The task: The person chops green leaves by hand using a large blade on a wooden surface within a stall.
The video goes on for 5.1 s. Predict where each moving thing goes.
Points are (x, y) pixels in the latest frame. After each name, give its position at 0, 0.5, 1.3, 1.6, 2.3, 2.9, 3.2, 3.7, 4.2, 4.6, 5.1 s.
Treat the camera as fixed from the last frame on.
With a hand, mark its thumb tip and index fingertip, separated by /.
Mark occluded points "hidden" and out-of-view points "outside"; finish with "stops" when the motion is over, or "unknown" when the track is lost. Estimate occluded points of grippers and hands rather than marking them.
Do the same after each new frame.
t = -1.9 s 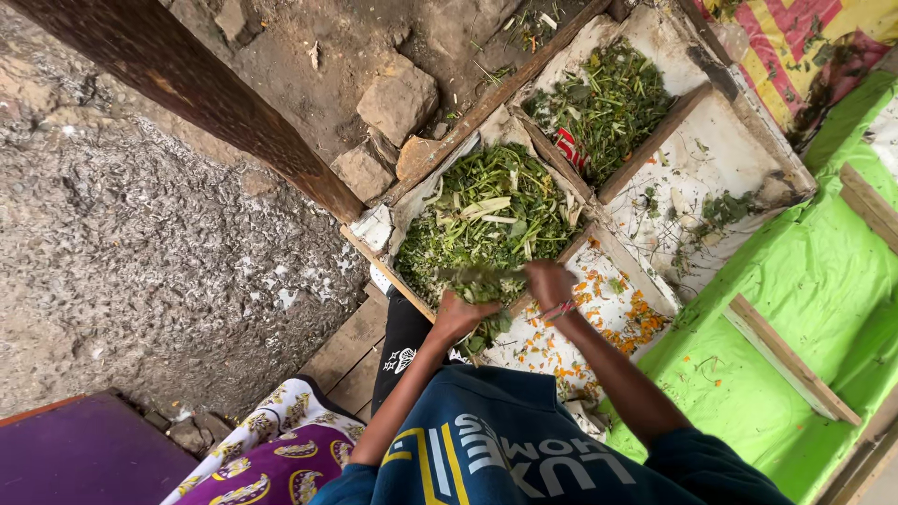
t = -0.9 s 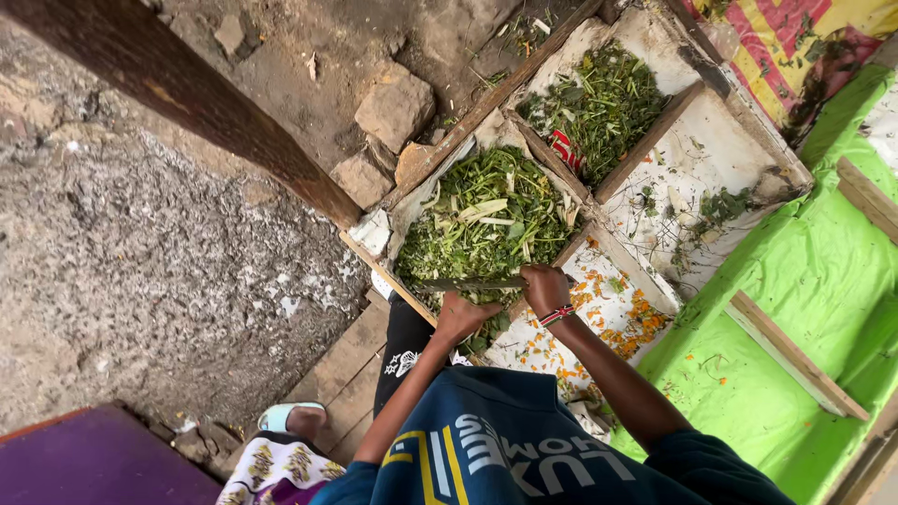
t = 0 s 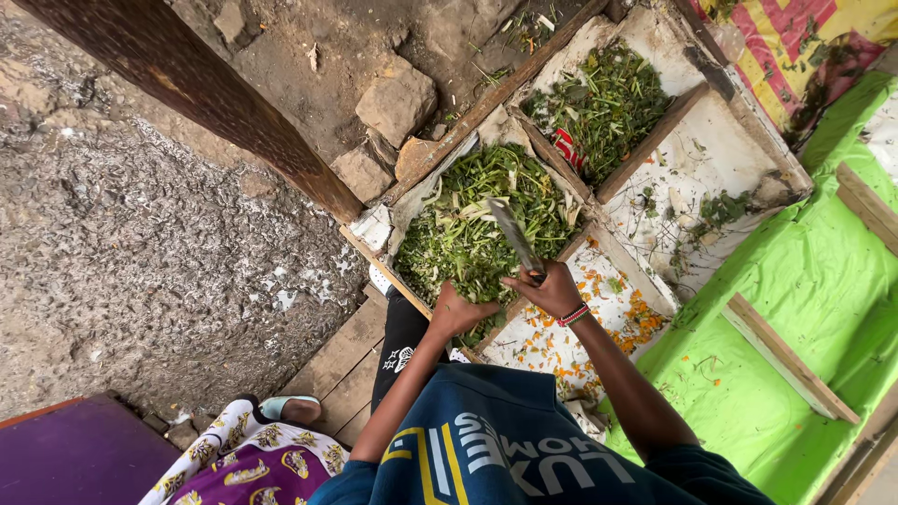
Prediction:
large knife: (518, 244) (493, 242) (485, 238) (492, 249) (464, 247) (476, 240) (506, 226) (602, 210) (558, 261) (528, 236) (505, 269)
bunch of green leaves: (478, 292) (483, 292) (486, 291) (488, 288) (484, 286) (482, 287) (483, 295) (463, 284) (458, 274) (472, 293) (456, 285)
left hand: (497, 306)/(491, 285) (502, 309)/(495, 285) (503, 311)/(494, 284) (504, 309)/(488, 285) (502, 307)/(484, 283) (500, 310)/(472, 275) (492, 314)/(477, 296) (488, 293)/(480, 275) (478, 285)/(473, 275) (497, 304)/(474, 280) (476, 295)/(470, 281)
right hand: (509, 281)/(531, 287) (490, 278)/(494, 273) (493, 279)/(507, 260) (501, 265)/(507, 260) (489, 279)/(494, 273) (496, 281)/(497, 279) (513, 271)/(515, 272) (580, 259)/(581, 257) (552, 278)/(567, 294) (495, 290)/(512, 300) (529, 280)/(540, 285)

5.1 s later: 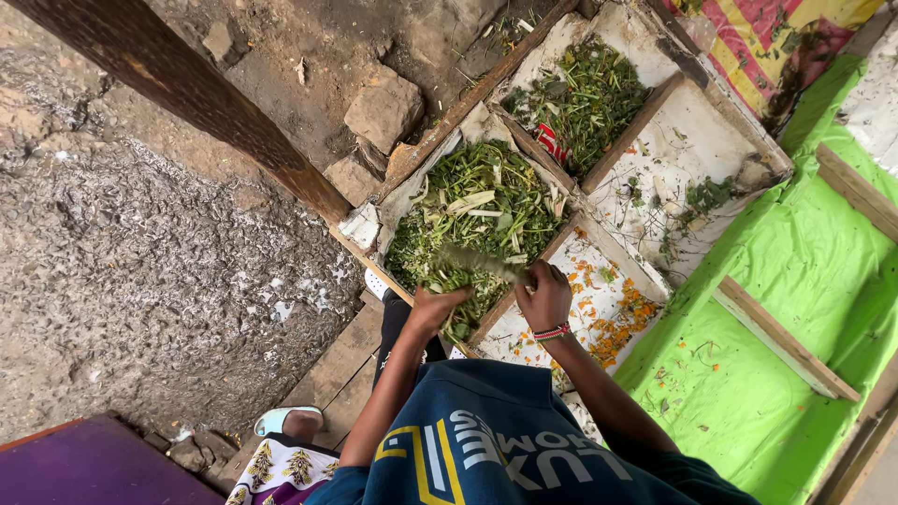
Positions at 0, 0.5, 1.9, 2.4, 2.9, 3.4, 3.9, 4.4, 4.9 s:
large knife: (494, 267) (485, 280) (485, 270) (460, 297) (471, 276) (514, 245) (491, 228) (481, 230) (519, 212)
bunch of green leaves: (449, 288) (463, 295) (466, 289) (471, 308) (469, 294) (462, 284) (471, 283) (472, 283) (462, 285)
left hand: (469, 295)/(463, 282) (482, 299)/(476, 294) (486, 301)/(480, 286) (490, 305)/(493, 299) (490, 296)/(482, 281) (484, 299)/(473, 282) (490, 298)/(474, 280) (489, 301)/(466, 281) (485, 299)/(473, 272)
right hand: (519, 274)/(531, 278) (510, 261)/(514, 274) (516, 263)/(508, 267) (506, 276)/(506, 284) (511, 270)/(511, 268) (540, 259)/(543, 262) (479, 276)/(476, 265) (477, 274)/(479, 270) (483, 283)/(485, 266)

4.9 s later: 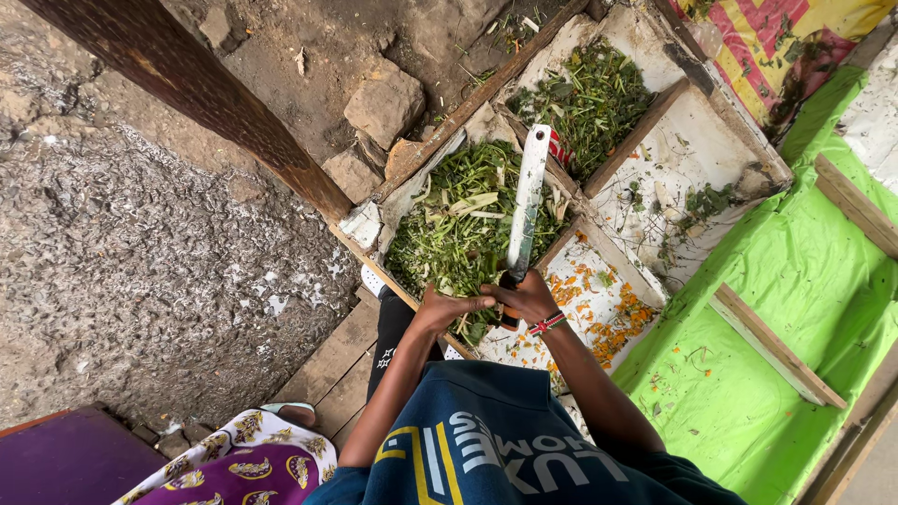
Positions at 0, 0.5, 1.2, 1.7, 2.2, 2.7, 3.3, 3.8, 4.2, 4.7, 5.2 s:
large knife: (525, 222) (493, 279) (470, 292) (506, 266) (516, 247) (474, 302) (482, 269) (469, 288) (525, 249) (514, 251) (457, 315)
bunch of green leaves: (463, 290) (458, 295) (458, 303) (463, 296) (465, 300) (460, 315) (457, 302) (464, 300) (464, 301) (464, 305) (468, 320)
left hand: (486, 305)/(473, 278) (475, 297)/(467, 282) (475, 311)/(472, 297) (485, 313)/(481, 296) (487, 310)/(470, 293) (473, 302)/(473, 298) (474, 311)/(470, 303) (480, 307)/(474, 298) (490, 307)/(465, 311) (490, 308)/(479, 297) (487, 314)/(484, 305)
right hand: (484, 289)/(487, 273) (519, 277)/(529, 281) (512, 282)/(511, 292) (535, 279)/(535, 277) (482, 299)/(499, 312) (518, 291)/(513, 295) (521, 272)/(516, 279) (515, 278)/(504, 284) (495, 303)/(505, 313) (495, 309)/(511, 314) (506, 298)/(499, 297)

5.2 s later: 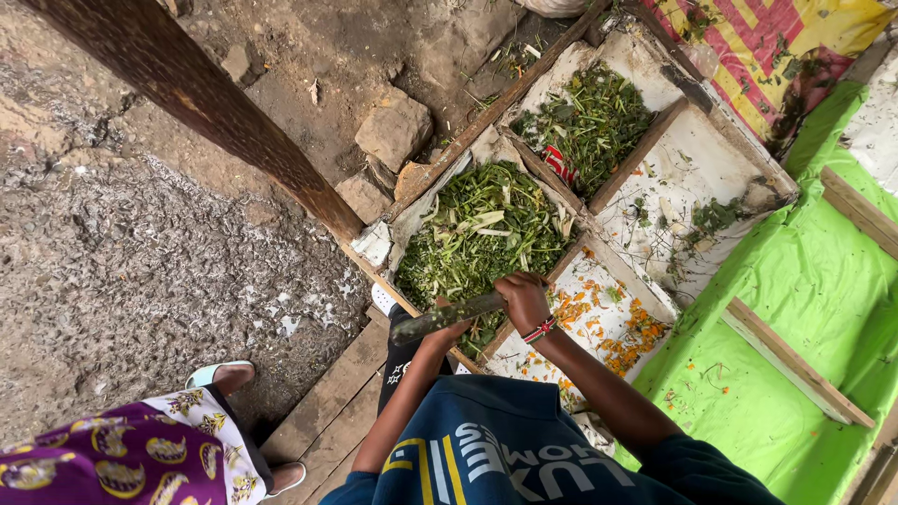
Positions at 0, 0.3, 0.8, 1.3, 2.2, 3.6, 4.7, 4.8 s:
large knife: (457, 313) (489, 273) (492, 271) (473, 307) (469, 292) (602, 248) (481, 240) (498, 236)
bunch of green leaves: (469, 317) (470, 300) (472, 298) (481, 311) (467, 303) (464, 278) (480, 292) (479, 289)
left hand: (487, 310)/(483, 301) (487, 305)/(485, 304) (493, 313)/(488, 299) (498, 315)/(493, 307) (485, 305)/(477, 291) (487, 296)/(477, 277) (491, 309)/(473, 294) (492, 309)/(469, 295)
right hand: (505, 293)/(498, 292) (531, 273)/(527, 283) (533, 273)/(526, 274) (521, 297)/(508, 295) (510, 292)/(507, 289) (586, 271)/(609, 268) (483, 273)/(480, 270) (488, 266)/(486, 263)

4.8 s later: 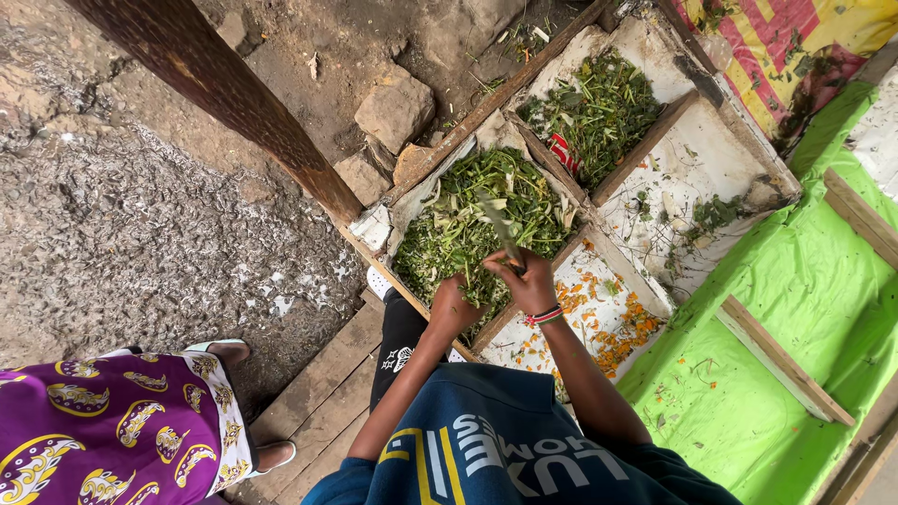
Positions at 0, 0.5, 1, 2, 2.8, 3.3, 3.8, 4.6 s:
large knife: (502, 233) (485, 233) (498, 237) (596, 253) (524, 240) (604, 237) (558, 276) (517, 261)
bunch of green leaves: (477, 286) (474, 289) (472, 288) (464, 290) (476, 306) stops
left hand: (488, 307)/(467, 291) (486, 307)/(464, 294) (488, 302)/(470, 293) (478, 308)/(466, 290) (487, 331)/(485, 311) (487, 326)/(485, 306) (478, 324)/(465, 300) (493, 322)/(489, 297)
right hand: (490, 263)/(487, 259) (483, 277)/(484, 262) (488, 273)/(490, 274) (592, 287)/(602, 295) (495, 291)/(496, 289) (559, 280)/(564, 282) (554, 303)/(553, 298) (507, 290)/(504, 284)

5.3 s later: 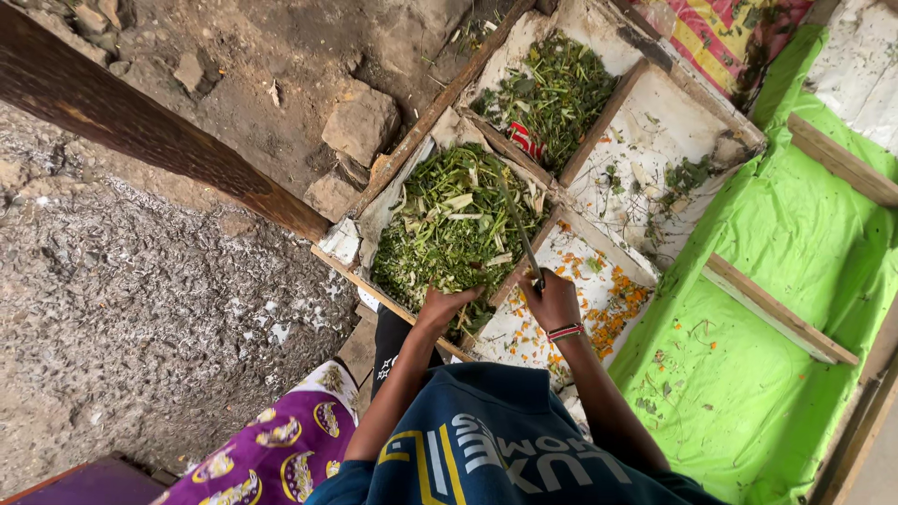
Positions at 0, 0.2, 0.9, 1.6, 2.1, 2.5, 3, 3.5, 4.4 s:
large knife: (526, 245) (501, 249) (454, 310) (471, 281) (504, 246) (517, 215) (498, 216) (483, 231) (552, 222)
bunch of green leaves: (459, 286) (458, 286) (464, 311) (475, 295) (481, 283) (481, 273) (483, 268) (481, 271) (492, 263)
left hand: (482, 294)/(471, 278) (479, 290)/(439, 278) (480, 299)/(463, 283) (490, 306)/(494, 299) (499, 301)/(485, 284) (496, 285)/(472, 268) (500, 279)/(472, 249) (501, 283)/(472, 253) (497, 279)/(478, 253)
right hand: (517, 276)/(529, 280) (518, 268)/(527, 268) (503, 288)/(499, 288) (512, 267)/(504, 267) (531, 246)/(529, 245) (510, 268)/(517, 266) (490, 270)/(489, 263) (491, 261)/(494, 258) (573, 239)/(573, 238)

